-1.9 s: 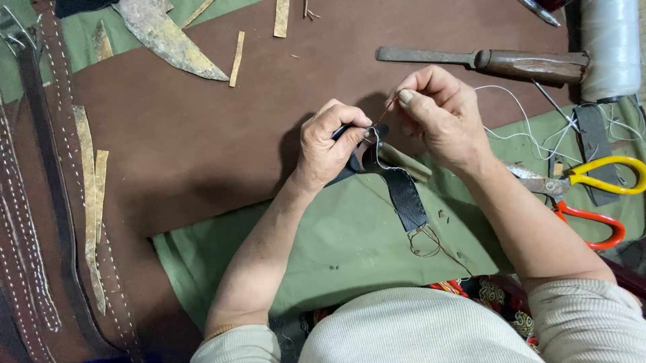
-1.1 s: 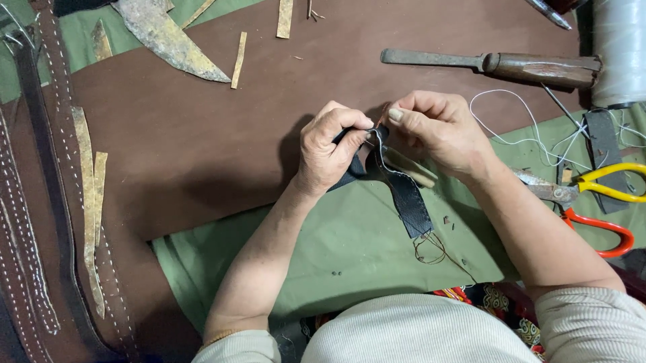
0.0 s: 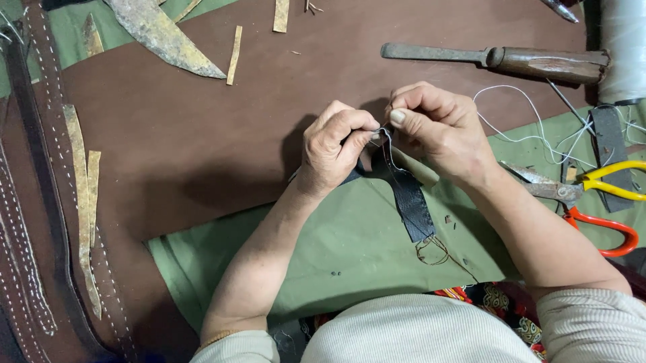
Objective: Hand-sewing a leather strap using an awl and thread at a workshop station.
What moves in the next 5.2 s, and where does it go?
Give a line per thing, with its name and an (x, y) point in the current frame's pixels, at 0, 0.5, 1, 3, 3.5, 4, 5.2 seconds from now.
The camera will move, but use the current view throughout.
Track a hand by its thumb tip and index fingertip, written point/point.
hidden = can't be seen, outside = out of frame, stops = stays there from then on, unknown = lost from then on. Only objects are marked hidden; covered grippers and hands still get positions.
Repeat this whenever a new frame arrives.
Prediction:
black leather strap: (385, 155) (385, 156) (382, 153) (385, 157) (384, 154) (379, 145) (387, 134)
reddish-brown thread: (388, 117) (408, 104) (415, 93) hidden hidden (461, 102) (461, 110)
left hand: (374, 125)/(377, 125) (374, 125)/(373, 124) (365, 120)/(369, 121) (376, 128)/(376, 127) (372, 126)/(373, 125) (365, 120)/(364, 115) (368, 130)/(372, 131)
right hand: (389, 116)/(391, 121) (444, 65)/(450, 73) (471, 47)/(467, 53) unknown

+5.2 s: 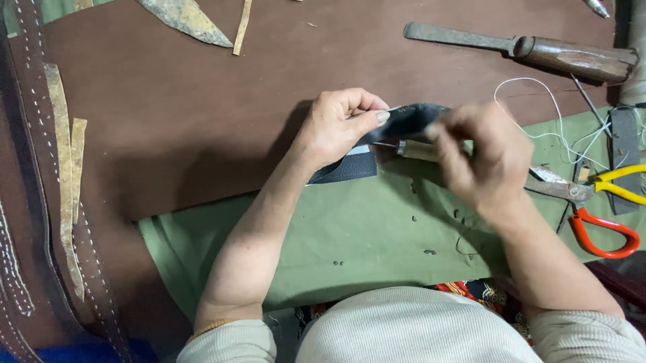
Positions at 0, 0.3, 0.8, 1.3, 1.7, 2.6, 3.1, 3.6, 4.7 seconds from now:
black leather strap: (404, 121) (408, 118) (410, 118) (409, 116) (411, 113) (413, 111) (418, 102) (431, 106) (438, 113)
awl with pale wooden handle: (416, 150) (401, 150) (436, 156) (415, 153) (414, 150) (414, 149) hidden hidden hidden
left hand: (384, 115)/(387, 117) (382, 115)/(388, 111) (384, 115)/(392, 110) (382, 113)/(392, 107) (383, 112)/(393, 106) (385, 112)/(395, 107) (392, 107)/(402, 99) (401, 128)/(414, 124) (421, 140)/(444, 140)
right hand: (430, 126)/(435, 127) (391, 158)/(391, 136) (433, 174)/(423, 145) (414, 157)/(403, 127) (413, 154)/(403, 122) (412, 152)/(402, 122) (394, 145)/(401, 109) (421, 143)/(415, 125) (443, 116)/(442, 147)

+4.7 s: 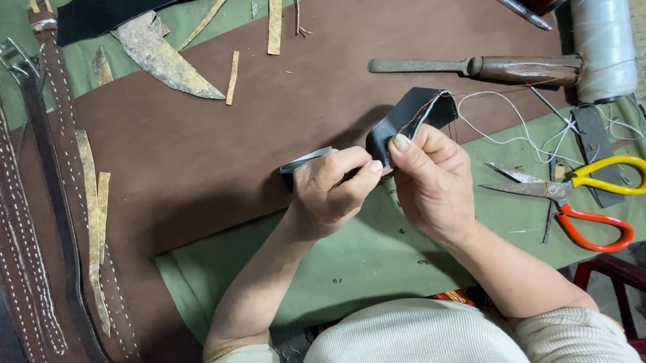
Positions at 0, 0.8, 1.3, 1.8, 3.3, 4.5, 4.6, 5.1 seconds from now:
black leather strap: (384, 139) (386, 151) (383, 156) (392, 149) (372, 148) (365, 150) (364, 149) (373, 160)
awl with pale wooden handle: hidden hidden hidden hidden (356, 185) (355, 189) (355, 186) (358, 201)
reddish-brown thread: (464, 97) (464, 97) (464, 97) (464, 97) hidden hidden hidden (382, 149)
left hand: (372, 163)/(388, 161) (373, 169)/(387, 173) (371, 170)/(378, 174) (371, 167)/(379, 165) (351, 150)/(355, 141) (348, 147)/(352, 139) (346, 148)/(351, 139) (353, 155)/(360, 145)
right hand: (391, 141)/(397, 166) (402, 164)/(401, 181) (402, 165)/(402, 187) (403, 147)/(402, 171) (387, 153)/(388, 137) (383, 143)/(373, 136) (380, 146)/(371, 138) (389, 151)/(381, 144)

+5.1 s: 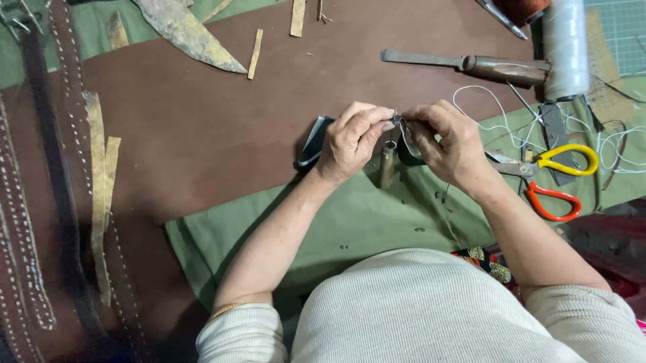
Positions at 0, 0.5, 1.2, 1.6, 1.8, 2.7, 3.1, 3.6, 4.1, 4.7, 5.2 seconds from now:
black leather strap: (400, 125) (402, 120) (401, 117) (404, 114) (405, 115) (389, 98) (377, 92) (391, 94) (389, 93) (398, 96) (393, 98)
awl with pale wooden handle: (388, 158) (390, 151) (386, 147) (385, 144) (387, 142) (389, 140) (383, 131) (382, 127) (383, 127) (385, 132) (390, 136)
reddish-brown thread: (406, 117) (408, 110) (395, 107) (398, 104) (401, 107) (463, 106) stops
left hand: (386, 118)/(394, 109) (389, 117)/(392, 108) (384, 113)/(387, 105) (385, 112)/(385, 102) (382, 109)/(388, 101) (372, 104)/(374, 98) (359, 98)/(362, 92) (361, 98)/(364, 94) (362, 99)/(364, 96) (367, 104)/(369, 100) (369, 104)/(370, 101)
right hand: (411, 120)/(405, 112) (421, 101)/(413, 98) (391, 87)/(388, 90) (409, 90)/(402, 88) (411, 92)/(405, 92) (399, 144)/(401, 132) (375, 150)/(393, 141) (372, 140)/(379, 118) (373, 140)/(379, 120) (375, 144)/(382, 120) (384, 142)/(383, 127)

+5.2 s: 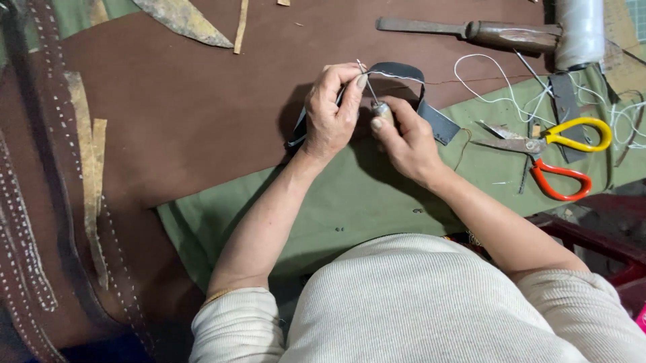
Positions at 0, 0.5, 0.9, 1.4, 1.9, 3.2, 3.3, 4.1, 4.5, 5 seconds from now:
black leather strap: (384, 71) (391, 77) (378, 66) (367, 59) (360, 52) (354, 85) (354, 87) (358, 79) (353, 83) (354, 67)
awl with pale wooden handle: (383, 114) (388, 118) (387, 112) (381, 115) (400, 93) (381, 91) stops
reddish-brown thread: (462, 81) (462, 81) (351, 73) (338, 75) (353, 65) (357, 70) (354, 72) (373, 52) (356, 68) (366, 66)
left hand: (358, 78)/(360, 76) (362, 75)/(365, 75) (352, 64)/(354, 67) (340, 54)/(341, 57) (334, 56)/(336, 59) (346, 68)/(351, 81) (347, 69)/(351, 82) (344, 73)/(347, 85) (347, 69)/(350, 80) (335, 68)/(338, 72)
right hand: (377, 121)/(376, 105) (386, 127)/(380, 117) (393, 112)/(377, 117) (382, 122)/(368, 116) (391, 107)/(386, 91) (368, 63)/(369, 47) (362, 65)/(363, 52) (400, 22)/(393, 23) (359, 61)/(363, 59) (385, 68)/(383, 68)

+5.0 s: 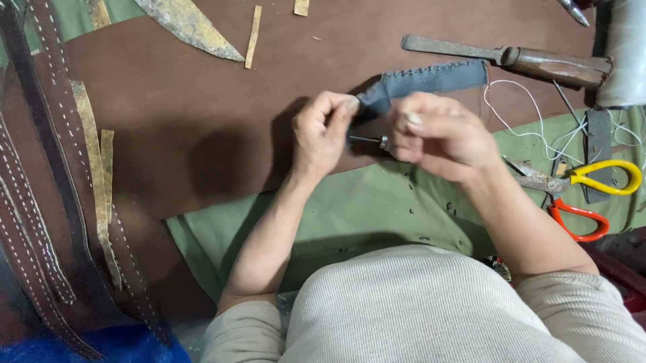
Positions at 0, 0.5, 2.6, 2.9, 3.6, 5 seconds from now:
black leather strap: (371, 101) (367, 108) (353, 97) (373, 104) (366, 119) (388, 133)
awl with pale wooden handle: (388, 143) (388, 143) (388, 143) (388, 143) (388, 143) (408, 151)
reddish-brown thread: (384, 109) (371, 107) hidden (462, 107) (486, 112) (486, 112)
left hand: (350, 101)/(354, 104) (352, 102)/(358, 103) (332, 95)/(335, 98) (348, 105)/(352, 106) (352, 117)/(356, 117) (368, 130)/(372, 121)
right hand: (403, 121)/(401, 122) (381, 107)/(381, 99) unknown

